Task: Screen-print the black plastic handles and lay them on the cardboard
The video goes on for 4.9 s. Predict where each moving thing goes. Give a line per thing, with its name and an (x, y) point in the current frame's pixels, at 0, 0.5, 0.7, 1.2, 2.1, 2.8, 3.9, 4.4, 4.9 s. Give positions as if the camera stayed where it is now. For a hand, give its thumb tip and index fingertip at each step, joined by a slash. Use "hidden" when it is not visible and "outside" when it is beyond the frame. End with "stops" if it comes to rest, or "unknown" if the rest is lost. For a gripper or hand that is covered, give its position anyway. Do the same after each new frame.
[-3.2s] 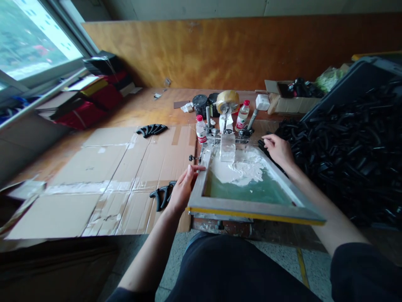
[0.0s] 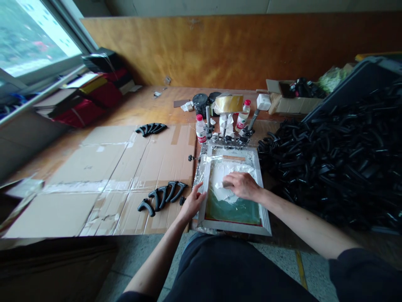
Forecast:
aluminium screen-printing frame: (234, 188) (254, 156) (257, 149) (262, 137) stops
ink-covered squeegee: (229, 182) (229, 132) stops
bunch of black plastic handles: (162, 196) (162, 196) (162, 196) (162, 196) (145, 195) (148, 192) (143, 142) stops
black plastic handle: hidden (230, 189) (227, 187) (169, 206) (159, 181) (179, 190) stops
left hand: (206, 192)/(204, 185) (192, 148)/(204, 148) (193, 150)/(202, 147) (171, 199)/(177, 204) (142, 202)/(142, 212) (142, 202)/(140, 203) (151, 148)/(148, 144) (148, 165)/(140, 162) (158, 189)/(151, 187)
right hand: (227, 187)/(223, 185) (262, 158)/(261, 159) (234, 188)/(236, 187) (179, 203)/(180, 202) (162, 190)/(165, 190) (161, 199)/(162, 194) (169, 206)/(164, 202) (192, 187)/(191, 190) (289, 197)/(281, 191)

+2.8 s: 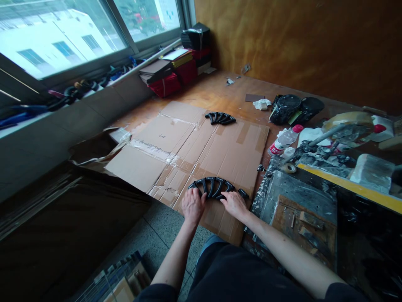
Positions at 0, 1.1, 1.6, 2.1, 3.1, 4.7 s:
aluminium screen-printing frame: (361, 180) (361, 180) (361, 180) (361, 180) (290, 220) (350, 193)
bunch of black plastic handles: (212, 186) (213, 130) stops
black plastic handle: hidden hidden hidden outside hidden (257, 220)
left hand: (206, 194)/(200, 192) (218, 139)/(216, 134) (212, 156)/(205, 149) (218, 186)/(210, 179) (312, 227)/(300, 213) (369, 194)/(351, 184)
right hand: (222, 199)/(221, 193) (221, 206)/(215, 199) (266, 209)/(261, 209) outside/(396, 279) outside/(398, 236) (359, 234)/(359, 235)

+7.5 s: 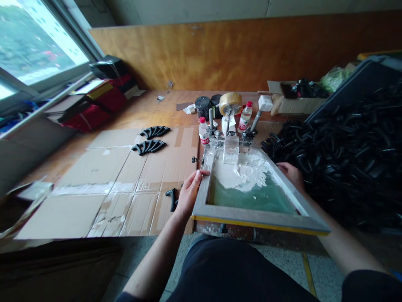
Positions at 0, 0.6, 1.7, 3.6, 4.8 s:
aluminium screen-printing frame: (246, 185) (236, 188) (253, 159) (243, 187) (237, 189)
ink-covered squeegee: (231, 149) (232, 189) (234, 139) (234, 139) (231, 171)
left hand: (201, 173)/(208, 175) (210, 192)/(208, 184) (199, 154)/(206, 149) (204, 184)/(209, 181) (210, 192)/(206, 184)

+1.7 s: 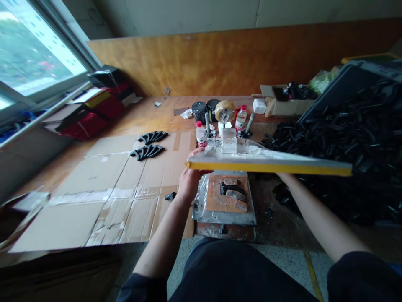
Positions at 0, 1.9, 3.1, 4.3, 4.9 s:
aluminium screen-printing frame: (250, 159) (241, 188) (236, 190) (243, 151) (249, 150)
ink-covered squeegee: (229, 141) (229, 141) (228, 171) (229, 136) (229, 136)
black plastic handle: hidden hidden hidden (262, 165) (229, 189)
left hand: (197, 155)/(203, 151) (202, 185)/(207, 182) (208, 194)/(205, 185) (160, 210)/(165, 217) (189, 159)/(195, 159)

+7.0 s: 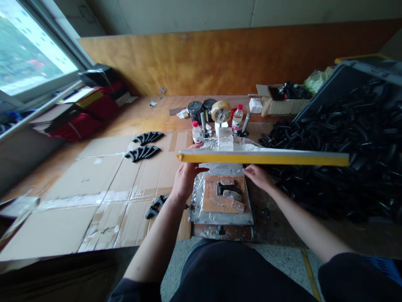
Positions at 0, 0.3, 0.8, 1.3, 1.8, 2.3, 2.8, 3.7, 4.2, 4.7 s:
aluminium screen-printing frame: (246, 154) (261, 144) stops
black plastic handle: (179, 198) (179, 198) (179, 198) (179, 198) (179, 198) (178, 195) (176, 195) (174, 192) stops
black plastic handle: (171, 203) (171, 203) (171, 203) (171, 203) (171, 203) (171, 203) (167, 200) (164, 197) stops
black plastic handle: (160, 202) (160, 202) (160, 202) (160, 202) (159, 201) (154, 201) (148, 200) (147, 198) (149, 197) (150, 200)
black plastic handle: (153, 211) (153, 211) (153, 211) (153, 211) (148, 208) (137, 210) (136, 207) (133, 203) (136, 201) (140, 202)
black plastic handle: (229, 188) (218, 191) (147, 226) (150, 215) (146, 215) (139, 217) (141, 216) (135, 210) (134, 208) (137, 207)
black plastic handle: hidden hidden (255, 166) (260, 173) (225, 188) stops
left hand: (188, 152)/(199, 149) (221, 192)/(228, 197) (154, 216)/(162, 224) (155, 214)/(153, 223) (173, 210)/(168, 204) (166, 211)/(164, 203) (164, 212)/(168, 203) (158, 210)/(163, 201) (156, 208)/(159, 198) (147, 209)/(147, 207)
right hand: (239, 176)/(243, 178) (223, 194)/(225, 194) (256, 169)/(259, 168) (258, 177)/(262, 168) (232, 193)/(223, 188) (177, 200)/(178, 201) (173, 200)/(177, 203) (170, 202)/(173, 197) stops

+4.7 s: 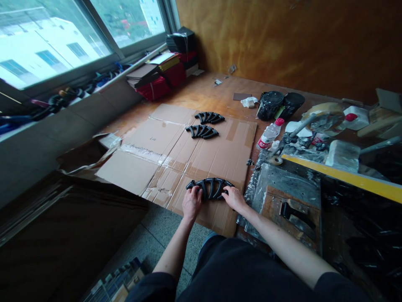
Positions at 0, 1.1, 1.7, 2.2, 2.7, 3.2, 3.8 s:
aluminium screen-printing frame: (349, 174) (349, 174) (349, 174) (349, 174) (298, 207) (279, 205) (280, 207)
ink-covered squeegee: (344, 156) (344, 156) (344, 156) (344, 156) (344, 156) (309, 196) (301, 230)
black plastic handle: (227, 185) (226, 184) (207, 151) stops
black plastic handle: (219, 188) (219, 186) (202, 148) stops
black plastic handle: (211, 187) (212, 183) (198, 145) (199, 149) stops
black plastic handle: (203, 186) (204, 183) (193, 143) (194, 147) stops
black plastic handle: (193, 185) (195, 187) (185, 143) (187, 148) stops
left hand: (200, 191)/(199, 188) (220, 198)/(215, 188) (201, 156)/(198, 149) (233, 171)/(229, 164) (311, 197)/(302, 197) (272, 210)/(264, 195) (273, 210)/(264, 196)
right hand: (224, 194)/(224, 190) (223, 195)/(222, 189) (219, 210)/(219, 199) (275, 224)/(273, 202) unknown

